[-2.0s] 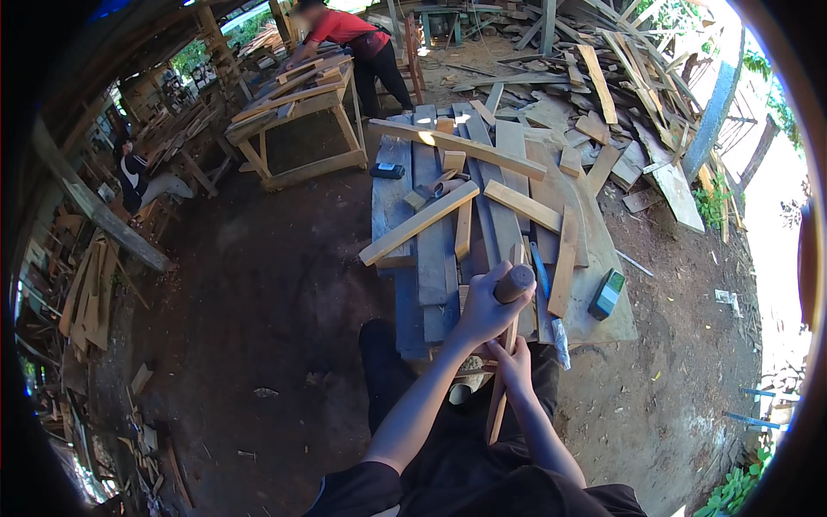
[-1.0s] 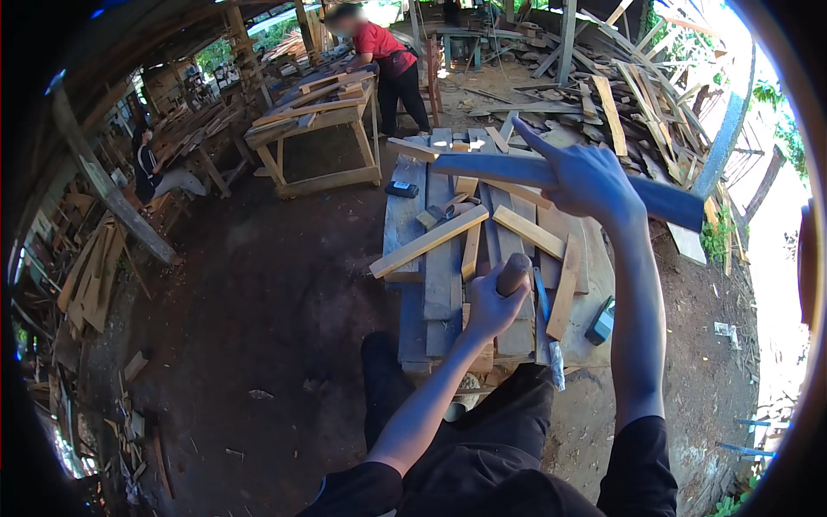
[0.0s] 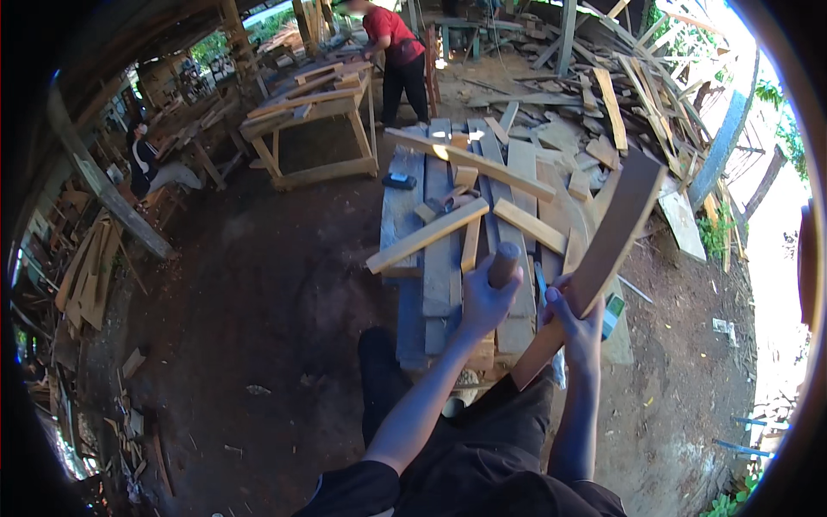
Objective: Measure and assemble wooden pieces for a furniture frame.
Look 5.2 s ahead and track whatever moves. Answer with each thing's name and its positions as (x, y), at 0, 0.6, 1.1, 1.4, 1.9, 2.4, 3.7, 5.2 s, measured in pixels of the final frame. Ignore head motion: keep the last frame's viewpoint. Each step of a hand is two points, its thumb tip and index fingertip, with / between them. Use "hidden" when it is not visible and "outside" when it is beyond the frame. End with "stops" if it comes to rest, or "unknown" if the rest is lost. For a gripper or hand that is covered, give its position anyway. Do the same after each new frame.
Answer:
long wooden slat: (592, 274) (532, 235) (522, 226) (528, 229) (562, 240) (615, 272) (628, 282) (641, 273)
chisel with dark wooden handle: (498, 278) (495, 276) (490, 284) (491, 288) (509, 293) (546, 307) (556, 300) (564, 298)
small wooden block: (481, 354) (481, 354) (479, 326) (479, 329) (483, 339) (487, 349) (477, 335) (494, 330)
left hand: (520, 268)/(511, 275) (519, 274)/(510, 272) (500, 348)/(458, 314) (502, 357)/(465, 323) unknown
right hand: (548, 292)/(559, 286) (509, 244)/(524, 226) (502, 230)/(513, 221) (506, 235)/(519, 227) (537, 253)/(552, 241) (586, 277)/(602, 274) (605, 265)/(619, 269) (619, 263)/(626, 270)

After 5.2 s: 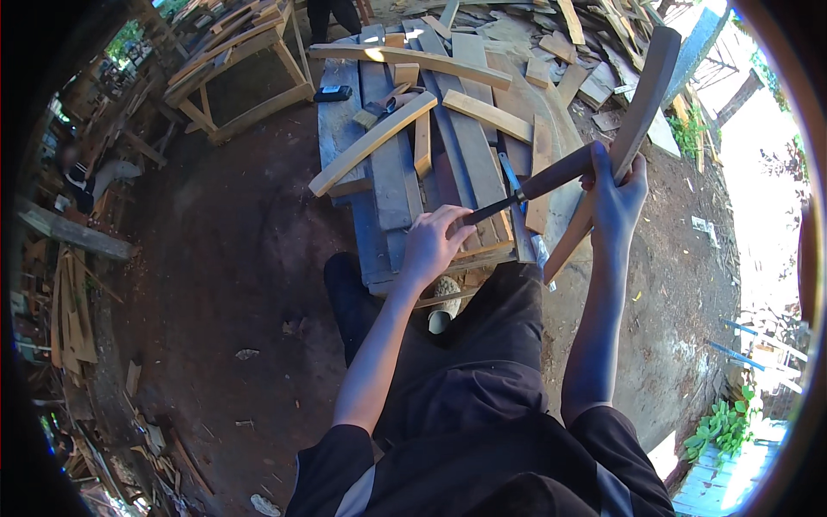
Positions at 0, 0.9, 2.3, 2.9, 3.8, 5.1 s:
long wooden slat: (622, 155) (596, 141) (637, 177) (642, 183) (644, 180) (697, 196)
chisel with dark wooden handle: (535, 186) (519, 180) (529, 165) (531, 167) (534, 168) (532, 185)
small wooden block: (460, 231) hidden (441, 239) stops
left hand: (472, 227)/(468, 213) (546, 186)/(520, 117) (569, 147)/(555, 145) (573, 150)/(557, 147) (576, 153)/(558, 149) (575, 180)/(559, 163)
right hand: (595, 143)/(603, 152) (569, 140)/(589, 142) (623, 185)/(638, 179) (626, 184)/(642, 173) (631, 190)/(642, 176) (686, 179)/(686, 183)

